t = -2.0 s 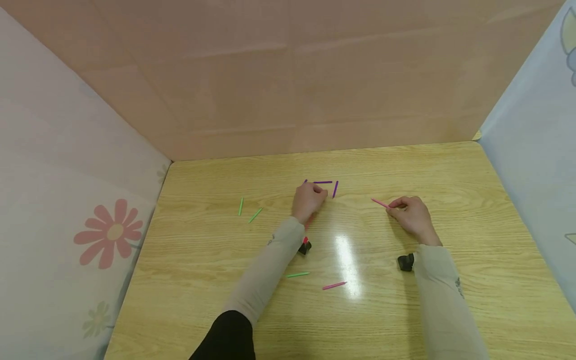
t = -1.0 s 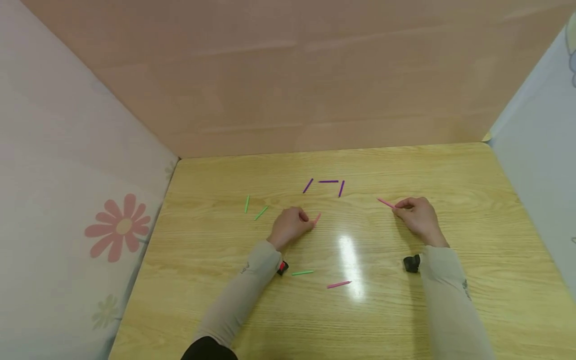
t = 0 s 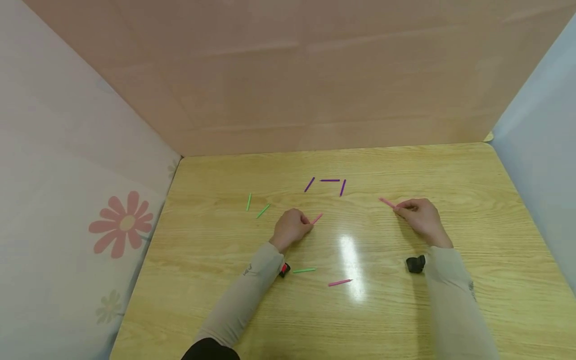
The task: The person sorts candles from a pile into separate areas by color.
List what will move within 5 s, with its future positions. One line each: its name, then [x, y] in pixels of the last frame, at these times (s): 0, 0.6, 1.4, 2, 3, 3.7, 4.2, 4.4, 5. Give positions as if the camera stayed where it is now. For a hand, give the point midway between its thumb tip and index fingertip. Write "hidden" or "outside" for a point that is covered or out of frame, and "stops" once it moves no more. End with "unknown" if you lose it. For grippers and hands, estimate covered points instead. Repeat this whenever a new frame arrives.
pink candle: [389, 203] [405, 198] [382, 209] [358, 223] stops
right hand: [404, 209] [419, 205] [397, 217] [374, 230] [370, 233] stops

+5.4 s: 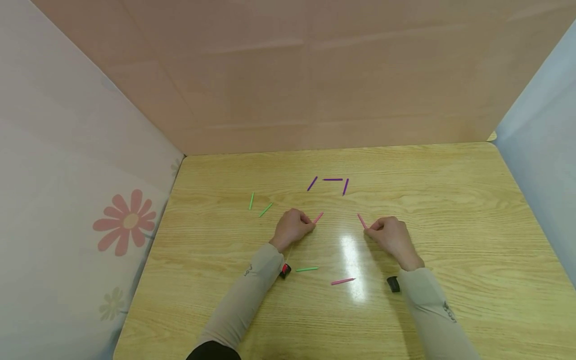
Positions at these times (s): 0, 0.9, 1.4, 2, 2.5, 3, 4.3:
pink candle: [318, 219] [318, 219] [319, 219] [320, 220] [327, 220] [335, 221] [341, 220]
left hand: [318, 229] [318, 229] [317, 228] [321, 230] [329, 229] [336, 230] [341, 231]
right hand: [374, 237] [378, 234] [376, 243] [359, 277] [356, 283] stops

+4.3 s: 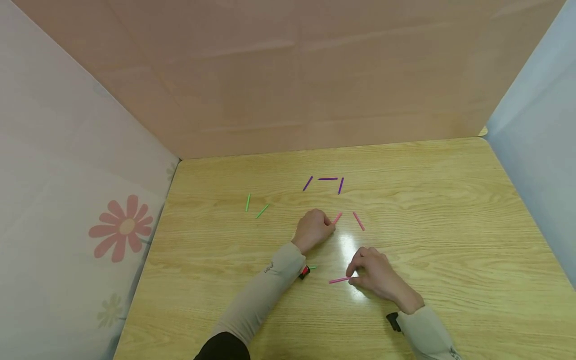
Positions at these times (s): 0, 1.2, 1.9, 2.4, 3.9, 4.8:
pink candle: [340, 280] [340, 281] [340, 281] [340, 281] [343, 269] [349, 248]
left hand: [338, 230] [338, 231] [339, 231] [339, 231] [309, 270] [304, 274]
right hand: [354, 284] [355, 286] [355, 286] [355, 286] [359, 273] [365, 255]

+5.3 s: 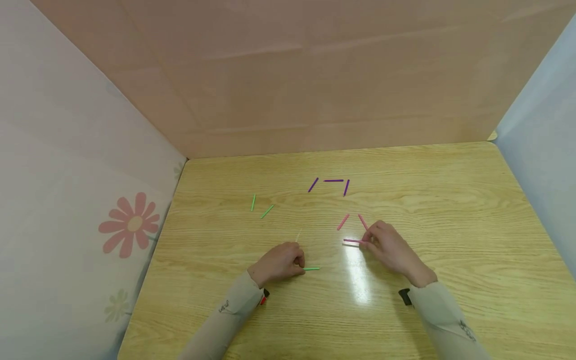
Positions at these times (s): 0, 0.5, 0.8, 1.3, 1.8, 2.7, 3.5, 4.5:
green candle: [311, 269] [311, 269] [311, 269] [311, 269] [310, 269] [311, 269] [310, 267] [296, 247]
left hand: [307, 274] [307, 274] [307, 274] [306, 274] [306, 274] [306, 274] [306, 272] [293, 253]

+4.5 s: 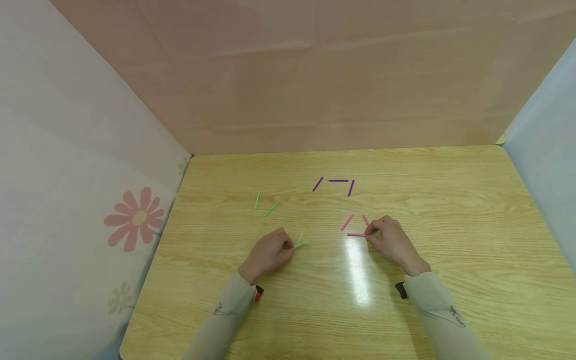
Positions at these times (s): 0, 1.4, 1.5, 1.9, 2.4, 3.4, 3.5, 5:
green candle: [300, 246] [274, 219] stops
left hand: [296, 252] [274, 229] [274, 228] [275, 227] [276, 228] [277, 225] [277, 225] [264, 216]

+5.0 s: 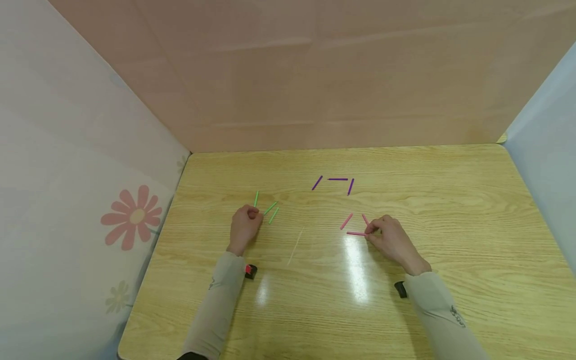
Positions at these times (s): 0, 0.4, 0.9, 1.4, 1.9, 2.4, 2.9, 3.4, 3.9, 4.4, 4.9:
green candle: [270, 208] [270, 208] [270, 208] [271, 208] [270, 207] [272, 212] [279, 218] [281, 221] stops
left hand: [263, 215] [266, 214] [267, 215] [267, 215] [266, 215] [270, 218] [276, 226] stops

